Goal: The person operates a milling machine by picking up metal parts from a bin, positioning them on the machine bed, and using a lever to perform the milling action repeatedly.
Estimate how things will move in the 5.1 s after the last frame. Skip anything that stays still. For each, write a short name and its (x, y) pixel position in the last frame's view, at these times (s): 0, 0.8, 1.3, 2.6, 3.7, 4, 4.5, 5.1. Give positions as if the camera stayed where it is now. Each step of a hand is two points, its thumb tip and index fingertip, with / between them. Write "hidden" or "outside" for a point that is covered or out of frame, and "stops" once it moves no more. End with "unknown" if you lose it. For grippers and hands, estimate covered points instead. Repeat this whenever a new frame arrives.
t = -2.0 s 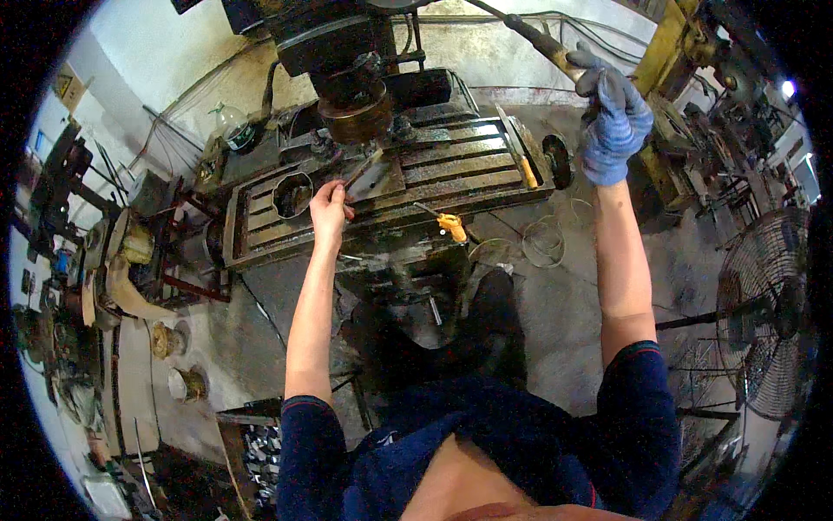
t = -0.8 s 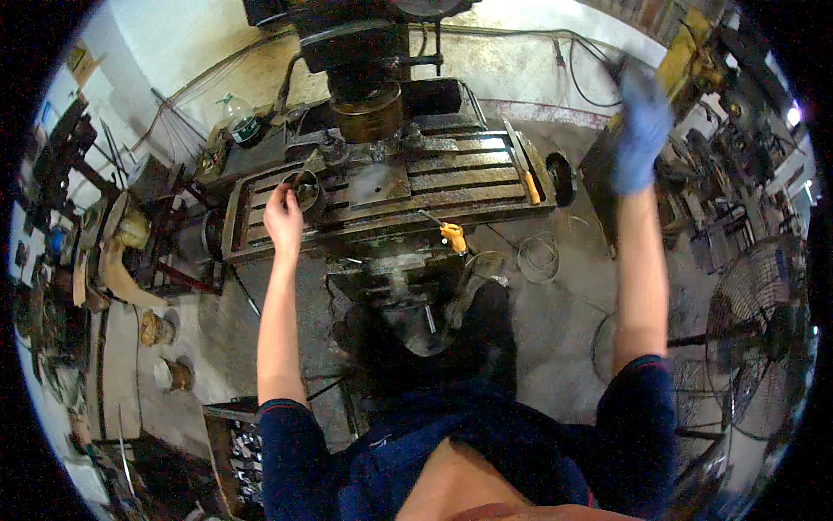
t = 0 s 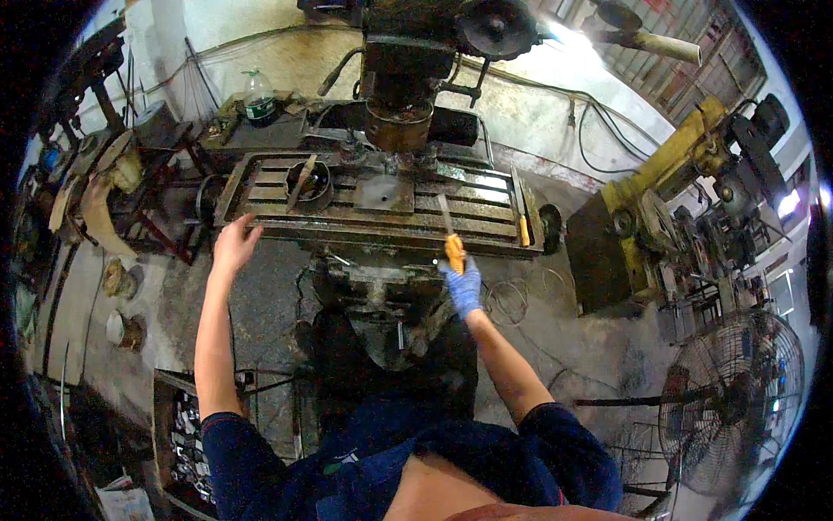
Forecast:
yellow air blow gun: (453, 247) (438, 199) (344, 326) (362, 348) (450, 239) (441, 257) stops
small shiny metal part: hidden hidden hidden (172, 406) (383, 184) (382, 173) (389, 182) (386, 182)
left hand: (257, 228)/(249, 215) (229, 266)/(223, 253) (281, 299)/(289, 286) (170, 404)/(168, 401) (379, 192)/(371, 188) (384, 173)/(375, 175) (380, 194)/(382, 183) (381, 188)/(383, 181)
right hand: (438, 265)/(452, 256) (434, 220)/(453, 223) (363, 346)/(378, 335) (377, 369)/(380, 349) (441, 254)/(446, 248) (443, 262)/(449, 257) (485, 288)/(488, 285) (491, 305)/(492, 301)

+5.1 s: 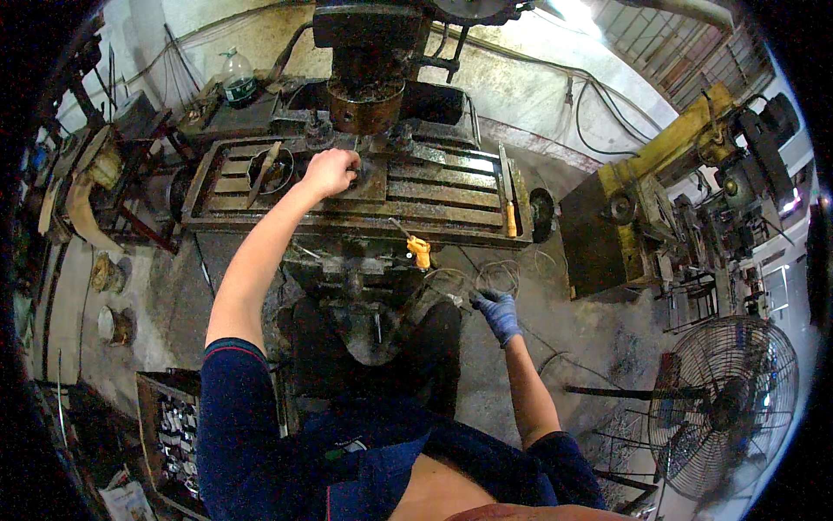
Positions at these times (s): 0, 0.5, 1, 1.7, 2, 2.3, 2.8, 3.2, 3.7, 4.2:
long machine feed lever: (677, 5) (677, 5) outside (591, 85) (573, 90) (577, 99) (574, 105) (558, 105) (554, 125) (563, 120)
small shiny metal part: (355, 167) (362, 146) (360, 143) (357, 147) (357, 148) (363, 148) hidden hidden hidden hidden
left hand: (351, 174)/(352, 166) (361, 156)/(355, 147) (361, 154)/(349, 143) (358, 154)/(343, 151) (360, 154)/(342, 153) (359, 154)/(345, 144) (308, 197)/(304, 197) (168, 291)/(172, 297) (150, 402)/(147, 397) (184, 393)/(175, 398)
right hand: (474, 298)/(475, 292) (492, 292)/(495, 286) unknown

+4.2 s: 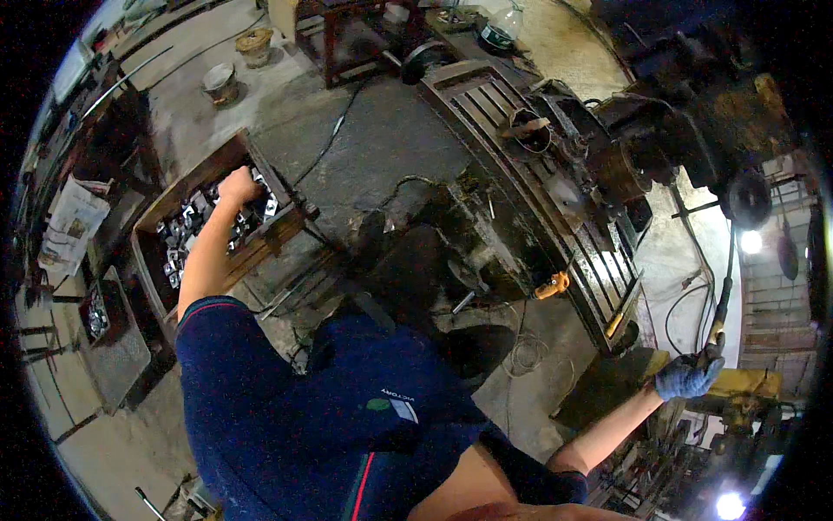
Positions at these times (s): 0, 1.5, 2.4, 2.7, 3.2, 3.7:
long machine feed lever: (722, 307) (790, 304) stops
yellow air blow gun: (553, 285) (553, 285) (586, 230) (582, 228) (580, 294) (562, 285)
small shiny metal part: (255, 176) (343, 87) (381, 117) (423, 159) (551, 209) (566, 195)
left hand: (263, 183)/(247, 179) (327, 83)/(327, 83) (374, 114)/(375, 112) (422, 156)/(422, 155) (551, 204)/(546, 201) (565, 192)/(571, 188)
right hand: (709, 358)/(714, 346) (557, 308)/(558, 306) (581, 252)/(582, 256) (572, 248)/(574, 254) (565, 308)/(566, 315) (551, 287)/(556, 292)

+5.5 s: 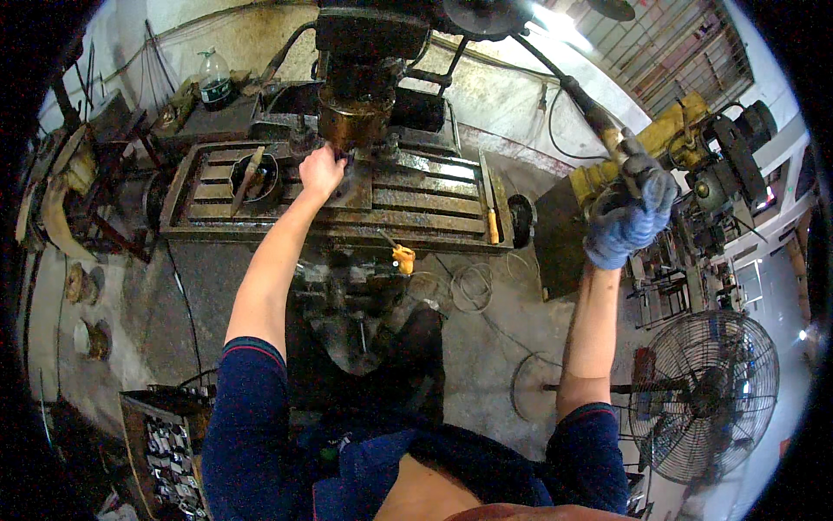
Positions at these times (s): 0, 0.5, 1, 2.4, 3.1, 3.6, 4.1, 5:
long machine feed lever: (592, 113) (580, 117) (579, 117) (573, 125) (556, 130) (565, 137) (584, 129) hidden
wooden-handled oil brush: (247, 178) (247, 178) (247, 178) (328, 161) (330, 173) (329, 176) (332, 173) (322, 158)
left hand: (343, 162)/(330, 154) (343, 162)/(329, 155) (290, 172)/(292, 153) (318, 165)/(318, 156) (310, 181)/(315, 172) (310, 185)/(314, 175) (305, 177)/(311, 173) (300, 166)/(301, 161)
right hand: (644, 180)/(637, 166) (624, 182)/(622, 166) (635, 188)/(619, 170) (630, 193)/(607, 182) (603, 202)/(578, 192) (599, 203)/(587, 185) (610, 173)/(616, 160) (712, 66)/(698, 48)

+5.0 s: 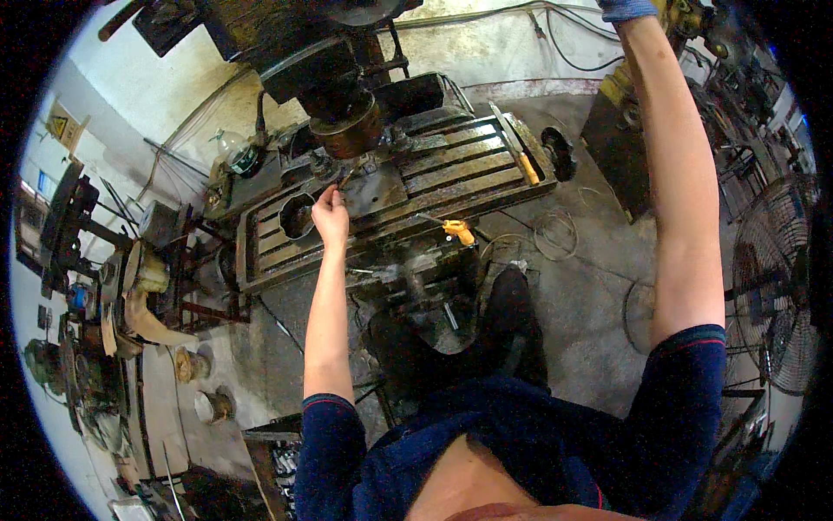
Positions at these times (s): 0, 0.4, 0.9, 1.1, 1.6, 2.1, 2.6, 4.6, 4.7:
wooden-handled oil brush: (349, 176) (286, 206) (291, 221) stops
yellow air blow gun: (457, 231) (457, 231) (463, 225) (463, 225) (426, 217) (407, 202) (414, 229) (422, 316) (429, 303)
left hand: (335, 191)/(335, 186) (282, 223)/(278, 217) (288, 247)/(271, 235) (275, 269)/(265, 262) (298, 284)/(299, 276) (310, 313)/(310, 302) (326, 311)/(327, 304) (350, 295)/(346, 302) (356, 279)/(351, 286)
right hand: outside (554, 120)/(556, 103) (471, 233)/(472, 235) (463, 240)/(465, 234) (437, 235)/(442, 205) (429, 216)/(441, 203) (434, 247)/(457, 234) (433, 337)/(454, 320) (441, 318)/(458, 303)

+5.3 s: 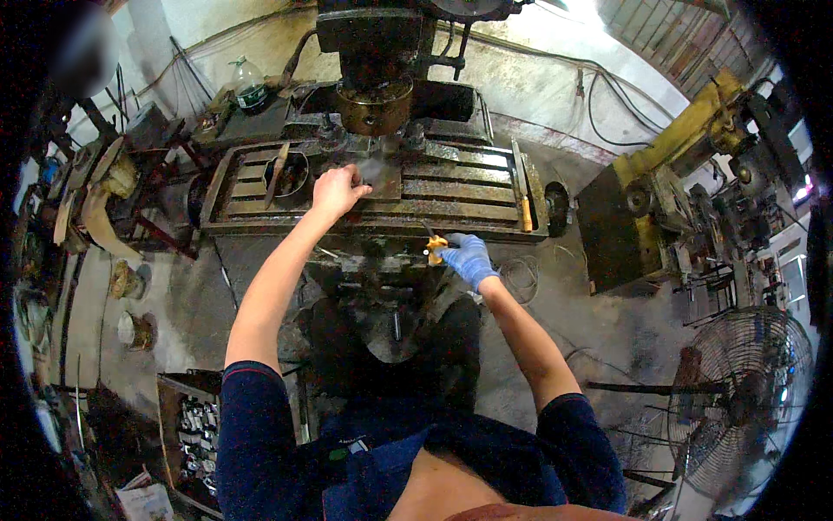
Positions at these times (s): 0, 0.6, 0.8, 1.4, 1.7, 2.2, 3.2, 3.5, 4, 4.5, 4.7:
long machine feed lever: outside outside outside (619, 15) (584, 67) (579, 87) (566, 103) (561, 105) (573, 121) (589, 109) (621, 112)
small shiny metal part: (361, 178) (375, 152) (372, 150) (371, 149) (375, 149) (375, 147) hidden hidden hidden hidden hidden
left hand: (366, 188)/(352, 181) (376, 158)/(376, 149) (375, 157)/(367, 147) (374, 154)/(359, 148) (375, 154)/(361, 153) (374, 154)/(359, 154) (176, 301)/(177, 301) (151, 343)/(155, 346) (162, 388)/(163, 390) (191, 389)/(183, 393) (189, 384)/(185, 387)
right hand: (434, 249)/(443, 241) (500, 282)/(503, 274) (527, 265)/(530, 262) (732, 76)/(706, 47) (674, 136)/(658, 126) (645, 155)/(631, 140) (623, 171)/(601, 162) (611, 176)/(594, 163) (614, 173)/(620, 159) (645, 153)/(655, 134) (661, 139)/(672, 119)

